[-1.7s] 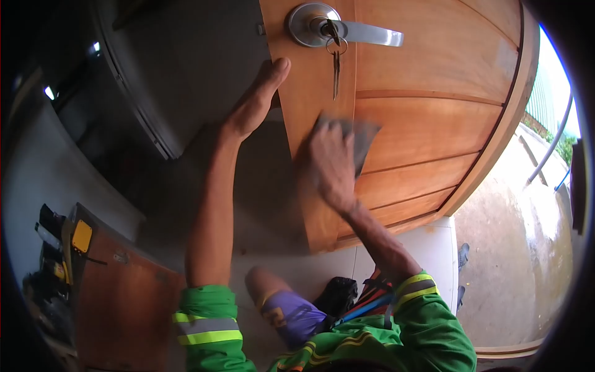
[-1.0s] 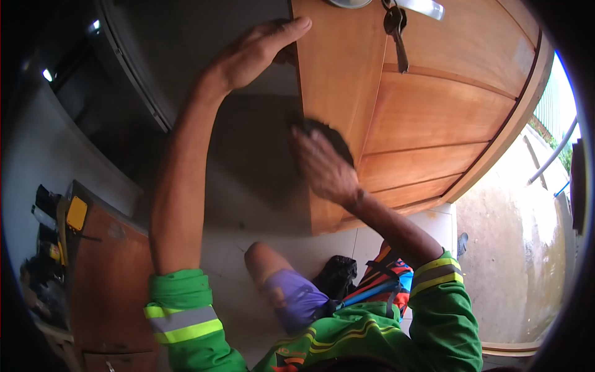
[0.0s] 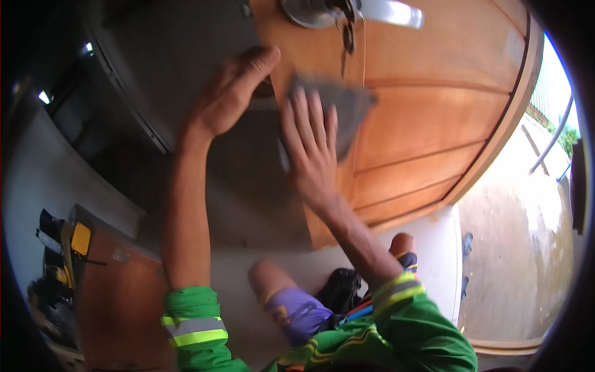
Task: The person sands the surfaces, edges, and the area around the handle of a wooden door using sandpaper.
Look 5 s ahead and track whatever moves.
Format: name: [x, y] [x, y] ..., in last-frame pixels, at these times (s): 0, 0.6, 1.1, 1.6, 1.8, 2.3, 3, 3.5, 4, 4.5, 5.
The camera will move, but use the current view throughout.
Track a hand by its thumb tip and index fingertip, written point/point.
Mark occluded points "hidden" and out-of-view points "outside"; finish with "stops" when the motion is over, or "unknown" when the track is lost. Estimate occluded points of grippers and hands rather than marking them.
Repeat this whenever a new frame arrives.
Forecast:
gray sandpaper sheet: [327, 116] [338, 153] [341, 108] [348, 68] [351, 175] [363, 156] [349, 173] [380, 207] [370, 238] [268, 183] [310, 161]
wooden paneled door: [409, 102] [410, 92] [405, 88] [409, 93] [404, 89] [406, 91] [404, 96] [414, 91] [414, 91] [400, 96] [374, 95]
left hand: [275, 48]/[275, 76] [273, 24]/[271, 32] [273, 16]/[278, 30] [270, 24]/[266, 27] [273, 24]/[270, 26] [274, 19]/[274, 34] [270, 26]/[276, 39] [335, 66]/[265, 26] [360, 241]/[340, 208] [289, 213]/[275, 194] [337, 168]/[325, 151]
right hand: [297, 158]/[291, 123] [305, 172]/[301, 144] [303, 138]/[300, 107] [307, 112]/[306, 73] [325, 183]/[325, 164] [331, 159]/[337, 132] [314, 189]/[322, 165] [385, 214]/[391, 196] [377, 232]/[369, 225] [357, 12]/outside [284, 22]/[294, 17]

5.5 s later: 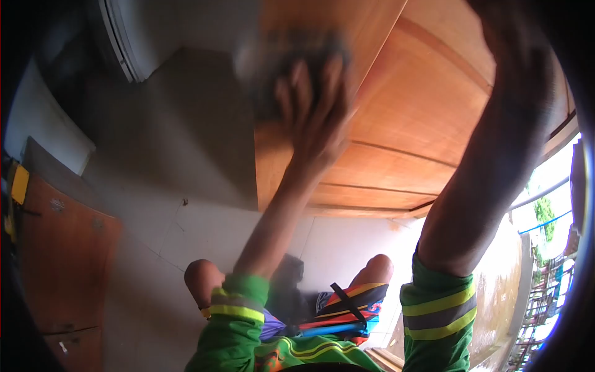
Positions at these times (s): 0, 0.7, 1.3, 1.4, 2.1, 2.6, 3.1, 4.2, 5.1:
gray sandpaper sheet: [296, 73] [273, 194] [267, 214] [241, 169] [297, 209] [312, 195] [310, 170] [316, 170] [288, 230]
wooden paneled door: [409, 93] [401, 98] [399, 93] [395, 101] [463, 112] [417, 90] [365, 101] [382, 131] [369, 163]
left hand: [345, 118]/[342, 89] [290, 206]/[283, 192] [269, 211]/[255, 197] [263, 193]/[240, 177] [272, 207]/[276, 193] [302, 151]/[285, 97] [307, 133]/[295, 115] [318, 156]/[308, 133] [317, 178]/[310, 141]

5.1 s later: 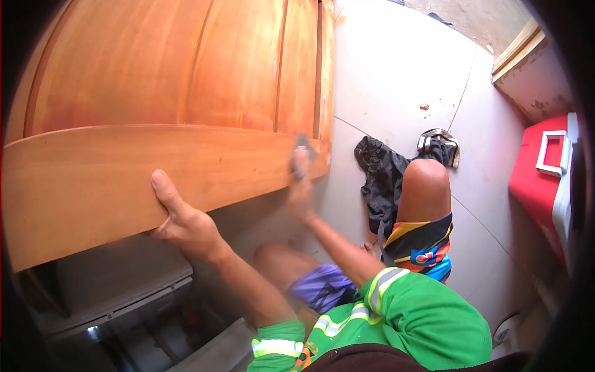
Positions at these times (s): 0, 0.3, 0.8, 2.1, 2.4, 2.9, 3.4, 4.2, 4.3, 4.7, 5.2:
gray sandpaper sheet: [302, 154] [234, 154] [315, 144] [156, 109] [279, 144] [214, 174] [294, 170] [321, 170] [339, 169] [328, 149] [307, 156]
wooden paneled door: [158, 98] [152, 101] [145, 82] [87, 100] [81, 103] [112, 116] [124, 110] [131, 110] [129, 94] [200, 100] [250, 109]
left hand: [156, 169]/[141, 170] [150, 174]/[138, 173] [159, 171]/[140, 172] [139, 209]/[122, 194] [137, 215]/[124, 199] [148, 206]/[127, 198] [173, 174]/[141, 180] [174, 186]/[141, 186] [179, 180]/[148, 182] [279, 158]/[269, 161] [271, 168]/[260, 166]
right hand: [285, 170]/[286, 144] [265, 175]/[265, 147] [286, 157]/[290, 128] [186, 166]/[161, 127] [260, 168]/[259, 136] [256, 207]/[249, 177] [280, 196]/[278, 173] [314, 189]/[309, 169] [324, 184]/[325, 163] [317, 155]/[325, 144] [305, 162]/[310, 144]

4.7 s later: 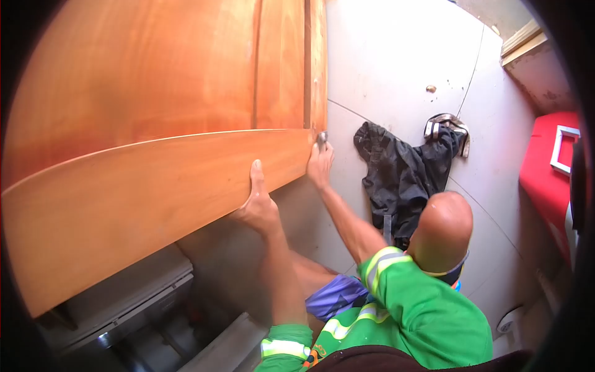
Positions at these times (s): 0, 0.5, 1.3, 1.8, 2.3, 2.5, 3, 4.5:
gray sandpaper sheet: [322, 139] [297, 152] [323, 149] [310, 134] [313, 128] [300, 144] [298, 133] [290, 120]
wooden paneled door: [149, 107] [203, 113] [200, 108] [202, 114] [197, 119] [200, 120] [182, 120] [182, 123]
left hand: [260, 163]/[249, 166] [252, 174]/[241, 169] [265, 182]/[261, 170] [261, 172]/[254, 170] [264, 171]/[255, 170] [267, 173]/[258, 171] [263, 170]/[251, 168] [260, 171]/[247, 169]
right hand: [310, 147]/[318, 134] [294, 159]/[299, 137] [313, 148]/[319, 135] [302, 148]/[308, 132] [307, 146]/[312, 126] [302, 154]/[308, 132] [292, 149]/[296, 126] [286, 147]/[282, 123]

